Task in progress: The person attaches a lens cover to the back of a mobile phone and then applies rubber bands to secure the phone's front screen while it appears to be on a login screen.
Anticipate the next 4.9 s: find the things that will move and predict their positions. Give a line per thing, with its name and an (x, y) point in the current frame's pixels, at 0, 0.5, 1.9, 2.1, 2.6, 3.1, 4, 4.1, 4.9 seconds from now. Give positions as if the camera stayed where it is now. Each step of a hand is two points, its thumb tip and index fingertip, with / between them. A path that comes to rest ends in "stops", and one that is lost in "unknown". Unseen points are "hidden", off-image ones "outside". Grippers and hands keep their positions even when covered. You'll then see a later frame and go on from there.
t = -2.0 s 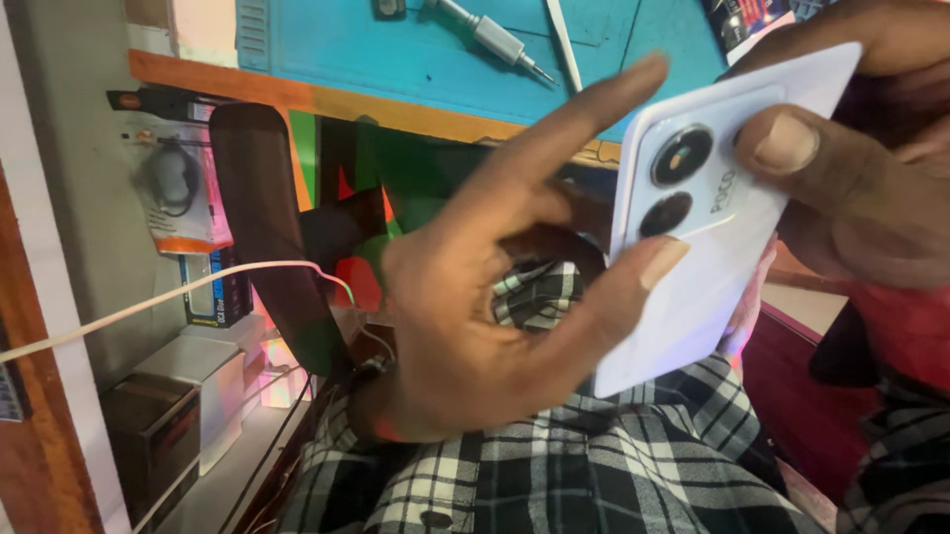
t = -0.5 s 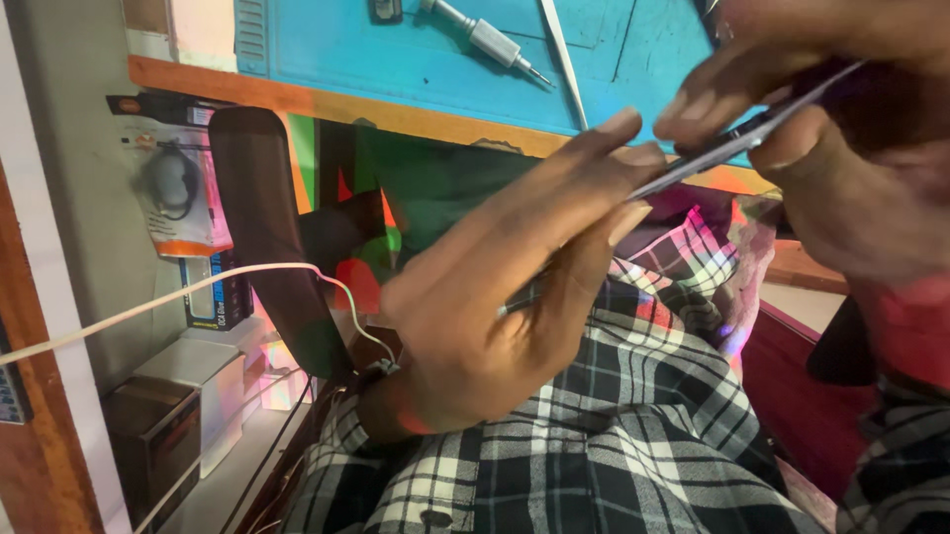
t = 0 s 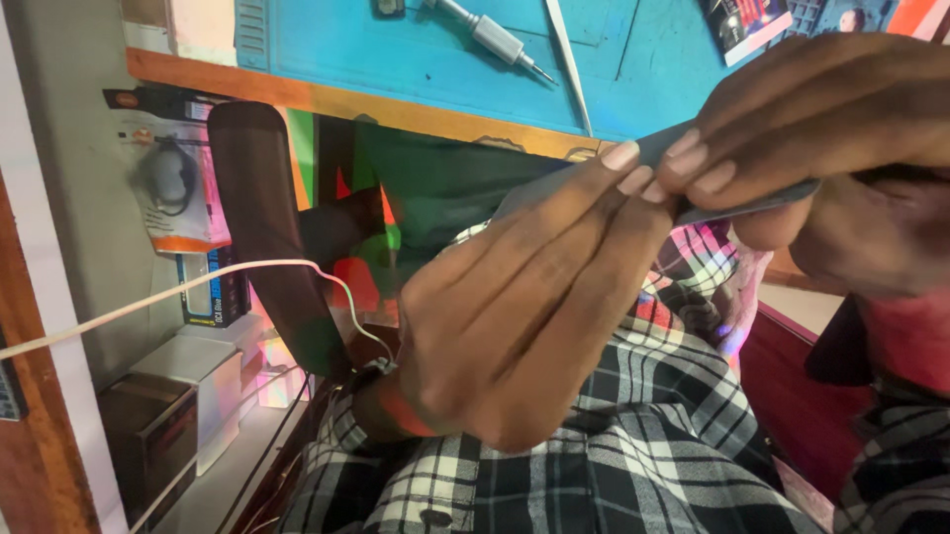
lavender POCO phone back cover: (668, 185) (674, 174) (660, 172) (668, 178) (656, 168) (643, 195) (618, 165) (652, 186) (631, 312)
left hand: (635, 200)/(639, 176) (610, 205)/(626, 170) (634, 203)/(619, 182) (650, 209)/(639, 184) (586, 185)/(597, 147) (587, 210)/(634, 186) (618, 232)/(600, 187) (631, 266)/(617, 217) (731, 207)/(730, 116)
right hand: (724, 217)/(720, 183) (756, 126)/(702, 131) (710, 149)/(676, 141) (711, 151)/(678, 144) (726, 133)/(701, 109) (714, 184)/(712, 172) (759, 163)/(766, 144) (811, 182)/(797, 128) (793, 179)/(803, 136)

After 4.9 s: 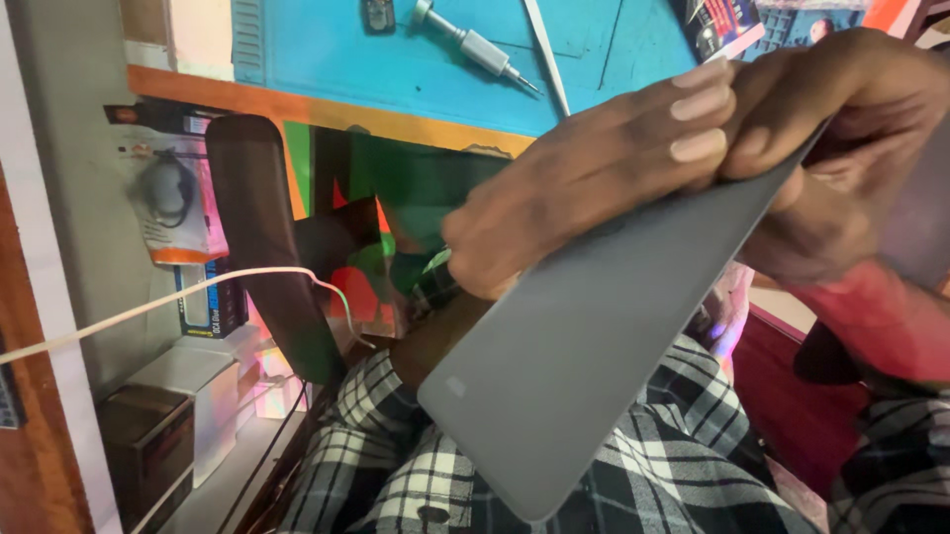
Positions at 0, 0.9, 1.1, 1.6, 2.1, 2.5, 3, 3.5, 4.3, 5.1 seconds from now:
lavender POCO phone back cover: (616, 311) (673, 215) (761, 222) (798, 232) (827, 235) (818, 194) (831, 191) (836, 298) (827, 287) (761, 287)
left hand: (705, 211)/(701, 127) (646, 183)/(637, 113) (623, 134)/(623, 82) (655, 122)/(663, 60) (658, 114)/(694, 59) (637, 107)/(650, 52) (635, 133)/(656, 94) (702, 231)/(676, 142) (681, 211)/(674, 102) (656, 194)/(641, 100)
right hand: (763, 185)/(772, 146) (728, 176)/(732, 84) (784, 150)/(690, 70) (781, 158)/(686, 86) (774, 173)/(694, 94) (735, 171)/(687, 73) (756, 153)/(709, 62) (728, 165)/(687, 81) (732, 148)/(702, 77) (756, 139)/(723, 84)

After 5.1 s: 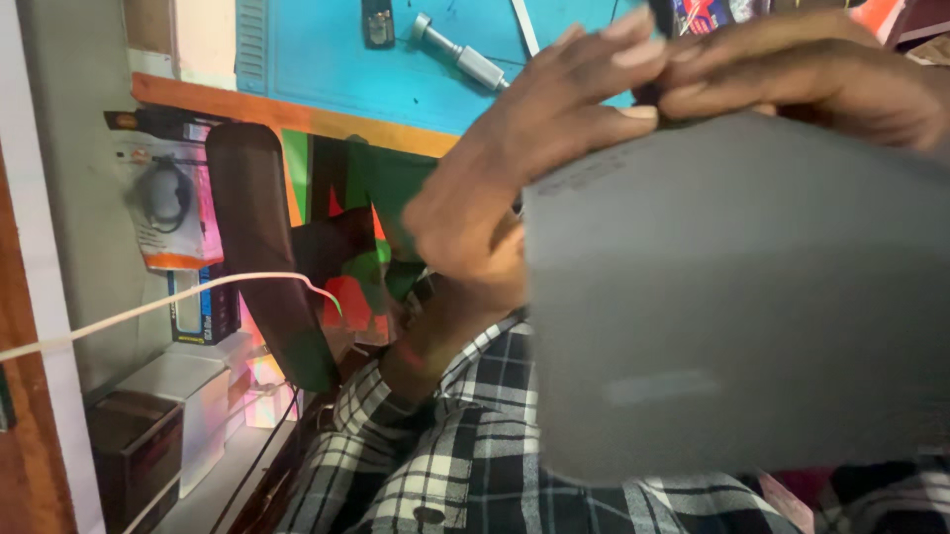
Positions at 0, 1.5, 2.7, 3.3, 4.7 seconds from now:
lavender POCO phone back cover: (742, 289) (634, 245) (579, 36) (573, 42) (491, 90)
left hand: (643, 202)/(628, 114) (590, 254)/(584, 162) (597, 111)/(563, 76) (582, 115)/(556, 81) (577, 168)/(559, 140)
right hand: (735, 151)/(704, 101) (701, 183)/(664, 138) (661, 74)/(660, 45) (632, 99)/(642, 53) (627, 121)/(621, 84)

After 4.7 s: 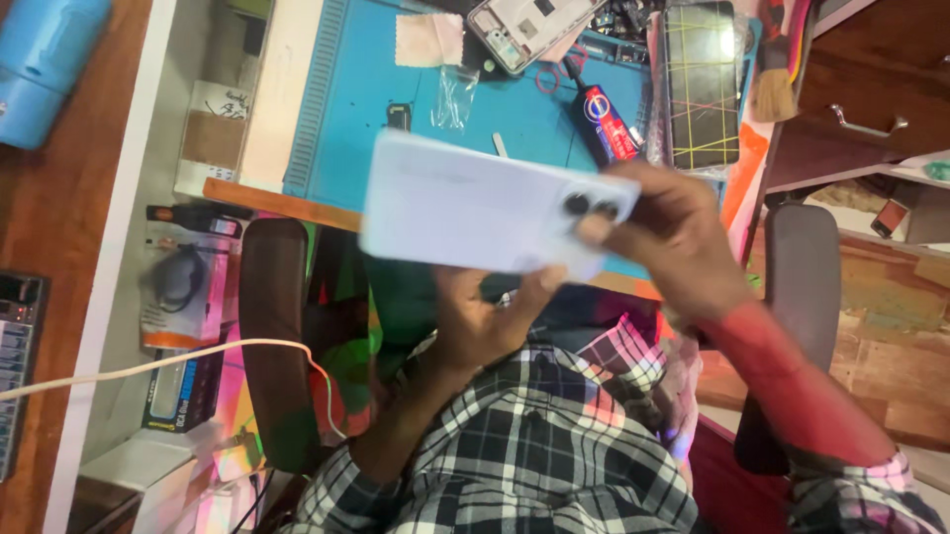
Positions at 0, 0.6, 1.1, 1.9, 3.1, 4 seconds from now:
lavender POCO phone back cover: (490, 208) (617, 174) (384, 75) (355, 97) (351, 111) (351, 111)
smartphone wrapped in rubber bands: (701, 85) (701, 85) (701, 85) (701, 85) (741, 80) (742, 59)
red and blue glue tube: (606, 125) (606, 125) (630, 133) (497, 113) (489, 76) (489, 76)
white cable: (193, 355) (193, 355) (193, 355) (193, 355) (201, 468) (160, 361)
left hand: (555, 265)/(541, 246) (564, 218)/(519, 128) (419, 118)/outside (390, 95)/(326, 6) (251, 432)/(248, 341) (471, 291)/(465, 240)
right hand: (589, 235)/(584, 210) (654, 127)/(656, 95) (599, 163)/(629, 97) (500, 151)/(508, 72) (703, 109)/(764, 43) (702, 95)/(788, 21)

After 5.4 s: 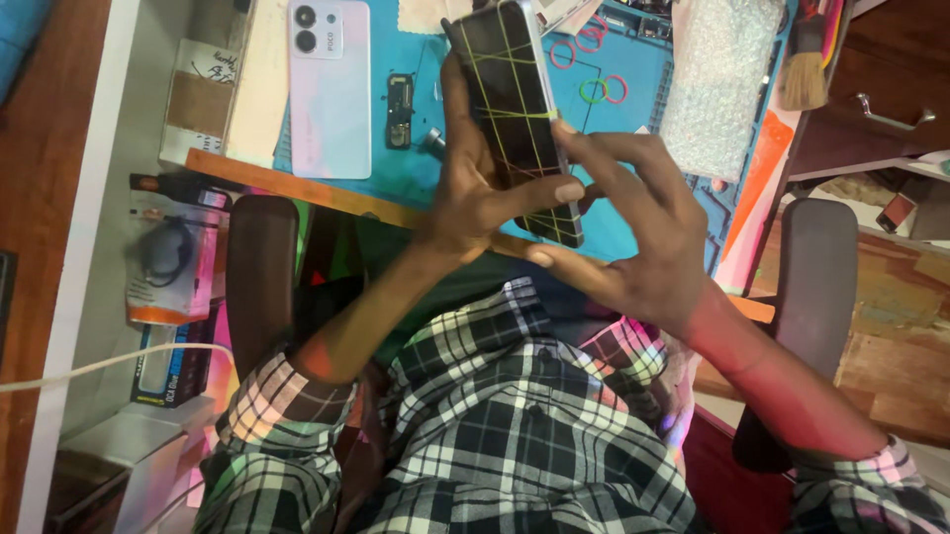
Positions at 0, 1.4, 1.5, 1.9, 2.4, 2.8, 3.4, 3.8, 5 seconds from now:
smartphone wrapped in rubber bands: (515, 122) (561, 158) (562, 159) (556, 155) (550, 162) (550, 139) (554, 146) (560, 157) (536, 141)
left hand: (567, 187)/(476, 44) (599, 232)/(547, 70) (600, 234)/(548, 72) (606, 227)/(543, 66) (607, 236)/(532, 24) (541, 129)/(493, 35) (508, 113)/(499, 40) (504, 111)/(519, 49) (482, 92)/(496, 28)
right hand: (528, 246)/(566, 130) (604, 187)/(592, 137) (605, 188)/(593, 142) (616, 170)/(598, 128) (612, 167)/(593, 130) (584, 206)/(591, 105) (572, 184)/(598, 116) (600, 144)/(610, 125) (570, 214)/(629, 58)

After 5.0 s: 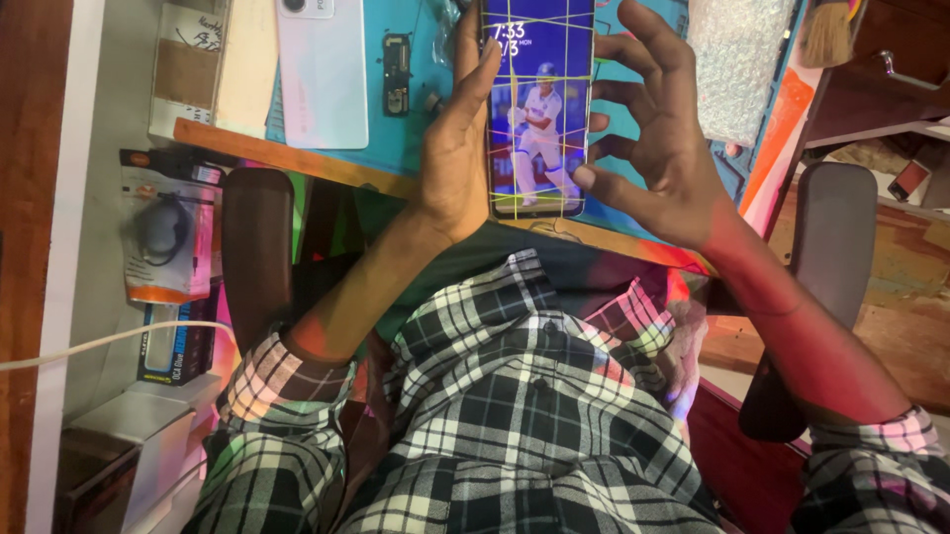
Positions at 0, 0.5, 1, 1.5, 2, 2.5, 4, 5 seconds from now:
smartphone wrapped in rubber bands: (539, 104) (566, 121) (557, 116) (560, 121) (561, 121) (563, 125) (565, 125) (581, 145)
left hand: (483, 54)/outside (515, 87)/(539, 12) (488, 65)/(527, 6) (488, 70)/(535, 7) (494, 68)/(540, 15) (490, 65)/(555, 21) (511, 86)/(544, 23) (520, 92)/(569, 30)
right hand: (575, 185)/(639, 14) (583, 142)/(640, 19) (603, 129)/(617, 67) (619, 154)/(606, 91) (628, 132)/(606, 76) (586, 234)/(562, 165) (621, 197)/(602, 141) (697, 83)/(681, 63)

